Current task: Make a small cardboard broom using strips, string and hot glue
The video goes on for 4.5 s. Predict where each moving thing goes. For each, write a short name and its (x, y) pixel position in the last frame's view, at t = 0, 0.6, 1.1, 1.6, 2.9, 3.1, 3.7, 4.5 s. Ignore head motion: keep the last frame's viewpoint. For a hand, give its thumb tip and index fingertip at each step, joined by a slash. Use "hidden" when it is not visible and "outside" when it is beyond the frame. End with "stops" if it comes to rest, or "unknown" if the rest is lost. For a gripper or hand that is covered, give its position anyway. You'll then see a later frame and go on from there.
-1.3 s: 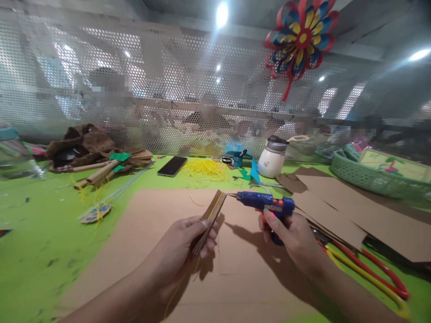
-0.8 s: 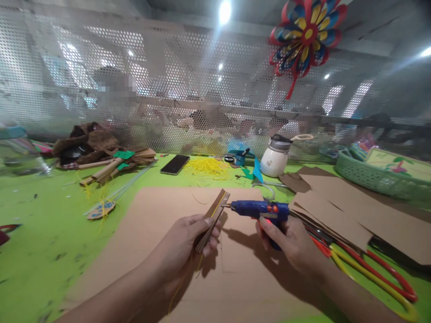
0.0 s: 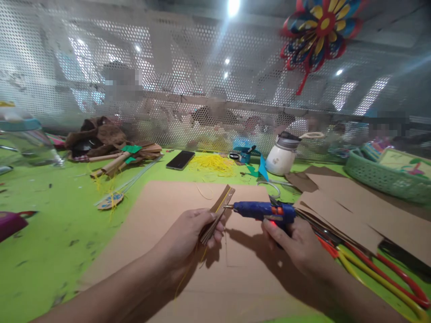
cardboard strip bundle with yellow string: (218, 215) (217, 216) (217, 217) (217, 217) (217, 216) (219, 218) (215, 212) (230, 216)
blue hot glue gun: (268, 214) (264, 220) (267, 214) (272, 209) (264, 216) (274, 201) (265, 195) (247, 190)
left hand: (220, 218)/(225, 227) (221, 217)/(223, 227) (223, 219)/(224, 229) (223, 218)/(224, 228) (221, 220)/(226, 228) (221, 221)/(227, 226) (219, 216)/(221, 223) (231, 230)/(231, 242)
right hand: (264, 223)/(272, 243) (262, 227)/(270, 246) (263, 224)/(272, 243) (269, 217)/(273, 238) (261, 224)/(265, 243) (270, 207)/(268, 224) (258, 202)/(259, 196) (229, 206)/(240, 189)

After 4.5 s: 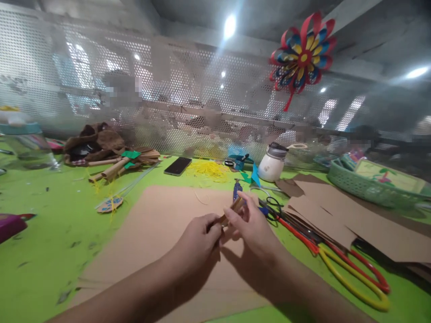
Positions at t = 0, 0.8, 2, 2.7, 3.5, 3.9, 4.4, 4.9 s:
cardboard strip bundle with yellow string: (226, 217) (227, 221) (228, 225) (228, 226) (225, 251) (227, 250) (205, 205) (204, 202)
left hand: (226, 229)/(226, 240) (226, 235)/(228, 240) (230, 225)/(230, 243) (230, 220)/(231, 241) (235, 233)/(239, 243) (236, 234)/(242, 237) (202, 196)/(207, 199) (199, 190)/(208, 194)
right hand: (225, 207)/(235, 193) (230, 212)/(234, 195) (238, 206)/(233, 212) (230, 212)/(234, 198) (228, 222)/(224, 214) (227, 217)/(223, 208) (207, 269)/(201, 259) (207, 264)/(205, 293)

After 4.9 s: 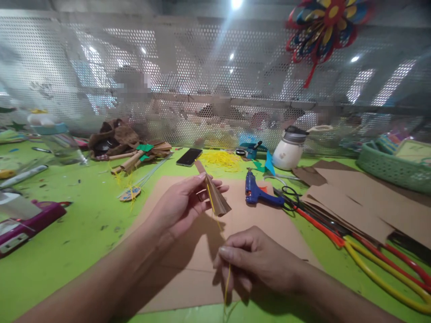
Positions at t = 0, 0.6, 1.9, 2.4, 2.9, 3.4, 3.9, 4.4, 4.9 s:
cardboard strip bundle with yellow string: (213, 190) (230, 229) (227, 245) (227, 219) (227, 233) (224, 219) (228, 230) (229, 242) (222, 210)
left hand: (208, 178)/(217, 182) (241, 210)/(243, 218) (246, 230)/(248, 245) (231, 198)/(244, 207) (243, 218)/(243, 224) (231, 199)/(238, 203) (240, 213)/(243, 215) (245, 224)/(249, 231) (220, 196)/(229, 200)
right hand: (218, 250)/(217, 276) (233, 214)/(245, 233) (248, 218)/(259, 234) (235, 246)/(237, 260) (241, 226)/(245, 246) (238, 236)/(245, 253) (244, 217)/(245, 227) (238, 220)/(240, 234) (250, 211)/(245, 204)

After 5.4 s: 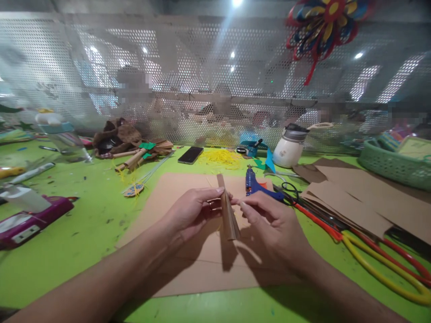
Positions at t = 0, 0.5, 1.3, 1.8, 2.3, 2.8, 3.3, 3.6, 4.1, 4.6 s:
cardboard strip bundle with yellow string: (227, 209) (228, 216) (223, 214) (222, 212) (215, 206) (216, 208) (218, 212) stops
blue hot glue gun: (256, 185) (256, 185) (256, 185) (254, 186) (253, 184) (265, 203) (264, 203) (265, 206) stops
left hand: (224, 193)/(231, 197) (229, 198)/(231, 204) (226, 199)/(231, 205) (221, 198)/(227, 201) (215, 192)/(219, 196) (217, 195)/(217, 199) (222, 197)/(222, 204) stops
right hand: (242, 209)/(234, 213) (242, 218)/(226, 211) (233, 240)/(219, 227) (263, 192)/(256, 188) (261, 191)/(254, 182) (274, 211)/(264, 225) (269, 212)/(267, 233) (270, 215)/(272, 237) (269, 217)/(272, 240) (271, 218)/(276, 241)

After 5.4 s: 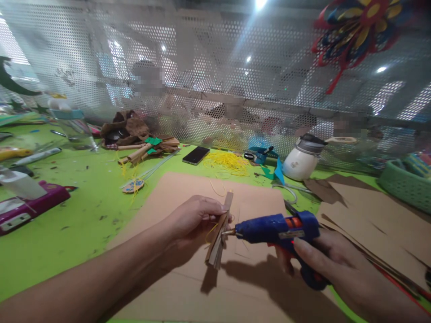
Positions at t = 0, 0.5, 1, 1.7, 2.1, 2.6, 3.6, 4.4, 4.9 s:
blue hot glue gun: (283, 233) (276, 238) (279, 236) (279, 244) (279, 249) (282, 250) (276, 259) (268, 187) (263, 199)
right hand: (287, 242)/(286, 269) (281, 244)/(283, 275) (286, 244)/(284, 273) (285, 259)/(289, 287) (287, 260)/(291, 285) (291, 262)/(294, 291) (292, 267)/(284, 295) (267, 194)/(266, 188) (252, 210)/(248, 197)

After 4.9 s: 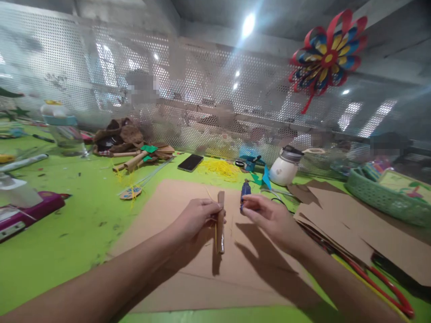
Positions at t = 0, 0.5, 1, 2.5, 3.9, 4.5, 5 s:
cardboard strip bundle with yellow string: (220, 223) (226, 227) (227, 227) (229, 226) stops
left hand: (227, 208)/(224, 217) (234, 211)/(231, 217) (230, 211)/(225, 214) (237, 221)/(232, 213) (234, 212)/(225, 213) (235, 217)/(232, 216) (236, 219)/(231, 214)
right hand: (245, 210)/(241, 200) (220, 232)/(227, 208) (223, 233)/(227, 212) (228, 223)/(230, 208) (222, 243)/(226, 212) (224, 236)/(229, 211) (227, 229)/(227, 212)

